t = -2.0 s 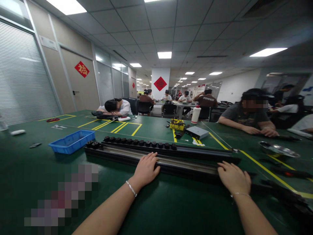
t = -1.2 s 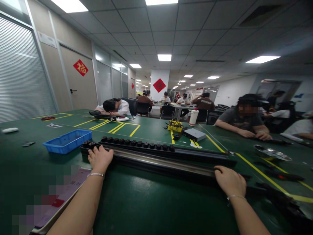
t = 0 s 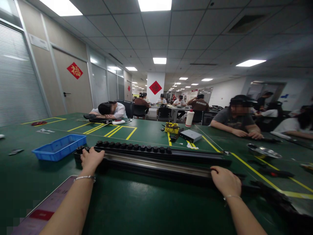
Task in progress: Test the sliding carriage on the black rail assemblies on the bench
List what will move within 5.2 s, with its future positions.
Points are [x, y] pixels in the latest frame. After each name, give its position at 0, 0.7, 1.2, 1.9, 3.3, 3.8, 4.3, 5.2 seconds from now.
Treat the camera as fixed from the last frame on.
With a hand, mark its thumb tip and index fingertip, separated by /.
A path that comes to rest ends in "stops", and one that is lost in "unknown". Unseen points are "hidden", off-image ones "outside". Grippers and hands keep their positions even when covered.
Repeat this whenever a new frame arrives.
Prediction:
small black sliding carriage: [87, 149] [87, 149] [86, 151] [85, 151] [94, 152] [102, 151] [105, 153] [111, 157]
left hand: [104, 150]/[92, 148] [104, 150]/[92, 148] [103, 150]/[89, 149] [101, 150]/[89, 149] [106, 153]/[100, 148] [106, 153]/[99, 149] [108, 155]/[101, 153] [113, 156]/[108, 156]

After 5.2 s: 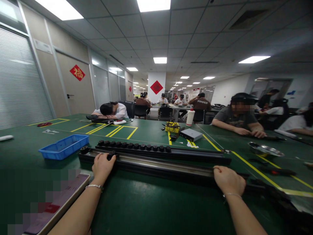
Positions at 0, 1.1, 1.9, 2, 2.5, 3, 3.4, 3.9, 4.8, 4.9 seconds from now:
small black sliding carriage: [111, 155] [113, 155] [117, 155] [117, 155] [118, 155] [118, 155] [119, 155] [121, 155] stops
left hand: [113, 155]/[109, 155] [116, 156]/[112, 156] [119, 156]/[114, 156] [119, 156]/[115, 156] [120, 155]/[116, 156] [120, 156]/[117, 156] [120, 156]/[118, 157] [122, 156]/[121, 155] [124, 157]/[123, 152] [124, 157]/[123, 152]

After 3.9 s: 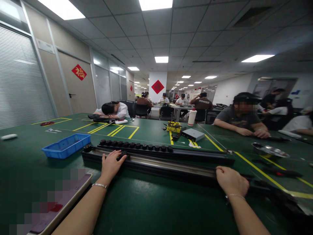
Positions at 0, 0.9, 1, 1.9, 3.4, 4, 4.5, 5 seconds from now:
small black sliding carriage: [123, 155] [124, 155] [125, 155] [127, 155] [131, 156] [133, 157] stops
left hand: [124, 156]/[123, 154] [126, 156]/[125, 152] [126, 157]/[125, 152] [128, 158]/[127, 152] [132, 159]/[131, 153] stops

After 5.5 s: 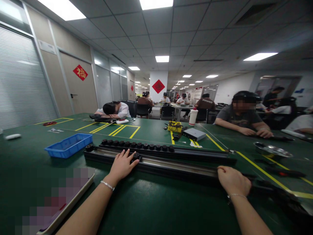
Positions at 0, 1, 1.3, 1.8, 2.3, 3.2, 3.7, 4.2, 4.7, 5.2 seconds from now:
small black sliding carriage: [137, 157] [141, 158] [142, 158] [142, 159] [144, 159] [145, 159] [146, 160] [146, 160] [148, 160] [150, 160]
left hand: [138, 161]/[135, 152] [142, 163]/[139, 153] [143, 163]/[140, 153] [145, 164]/[140, 153] [145, 165]/[143, 154] [147, 165]/[143, 154] [149, 165]/[144, 154] [149, 166]/[145, 154] [151, 166]/[146, 155] [152, 167]/[148, 155]

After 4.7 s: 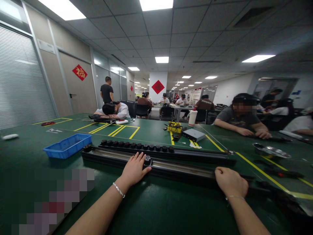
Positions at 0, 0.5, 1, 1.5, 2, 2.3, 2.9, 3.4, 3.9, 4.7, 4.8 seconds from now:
small black sliding carriage: [148, 161] [149, 161] [152, 161] [153, 161] [154, 161] [154, 161] [155, 161] [155, 162] [156, 161] [159, 162] [159, 162]
left hand: [151, 167]/[146, 156] [152, 168]/[148, 156] [155, 169]/[150, 157] [156, 170]/[150, 157] [157, 171]/[151, 157] [157, 171]/[152, 157] [158, 171]/[153, 157] [157, 174]/[153, 157] [157, 175]/[153, 157] [160, 175]/[156, 158] [160, 175]/[157, 158]

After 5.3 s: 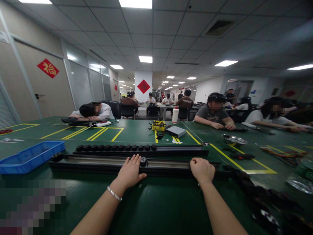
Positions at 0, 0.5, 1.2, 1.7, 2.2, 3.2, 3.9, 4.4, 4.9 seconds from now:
small black sliding carriage: [143, 161] [146, 162] [148, 162] [151, 162] [153, 162] [157, 162] [160, 162] [162, 162] [163, 163]
left hand: [145, 174]/[142, 158] [148, 174]/[143, 158] [151, 173]/[146, 158] [153, 173]/[148, 158] [155, 174]/[150, 158] [158, 175]/[155, 158] unknown

